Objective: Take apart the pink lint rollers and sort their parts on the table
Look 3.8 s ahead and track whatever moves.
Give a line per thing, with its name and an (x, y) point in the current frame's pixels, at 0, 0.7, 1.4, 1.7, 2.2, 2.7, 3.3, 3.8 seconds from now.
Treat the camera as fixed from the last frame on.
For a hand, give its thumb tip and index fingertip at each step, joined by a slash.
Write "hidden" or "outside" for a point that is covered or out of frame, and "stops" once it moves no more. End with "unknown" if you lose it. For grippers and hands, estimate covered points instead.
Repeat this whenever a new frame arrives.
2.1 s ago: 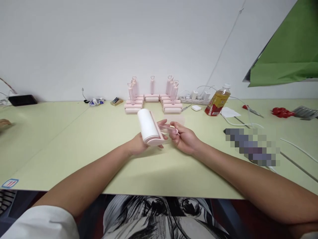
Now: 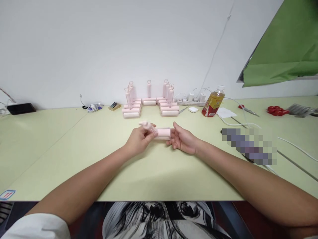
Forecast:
pink lint roller: (158, 132) (151, 101) stops
translucent roller cover: (162, 135) (151, 105) stops
pink lint roller: (134, 99) (134, 99) (134, 99) (133, 96) (167, 114) (162, 119) (158, 117) (166, 125)
translucent roller cover: (135, 102) (135, 102) (135, 102) (135, 100) (173, 119) (176, 119) (175, 120) (180, 122)
left hand: (157, 133)/(156, 128) (151, 97)/(150, 96) (133, 91)/(125, 87) (133, 90)/(126, 84) (144, 91)/(141, 92) (141, 121)/(139, 124) (136, 114)/(134, 119) (155, 127)/(156, 117)
right hand: (173, 122)/(166, 130) (167, 129)/(164, 131) (165, 132)/(163, 133) (166, 132)/(163, 133) (166, 128)/(169, 120) (174, 120)/(174, 119) (177, 121)/(174, 114) (164, 131)/(164, 123)

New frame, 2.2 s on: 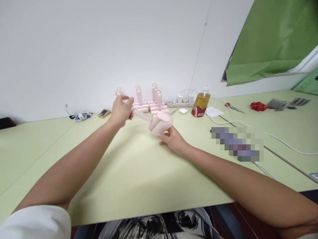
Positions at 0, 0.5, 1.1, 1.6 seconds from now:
pink lint roller: (156, 120) (151, 126) (145, 125) (155, 131)
translucent roller cover: (163, 124) (166, 123) (166, 124) (170, 126)
left hand: (132, 98)/(129, 98) (130, 129)/(129, 131) (124, 122)/(124, 127) (145, 134)/(146, 123)
right hand: (157, 133)/(160, 124) (164, 124)/(165, 123) (168, 125)/(165, 117) (155, 137)/(155, 128)

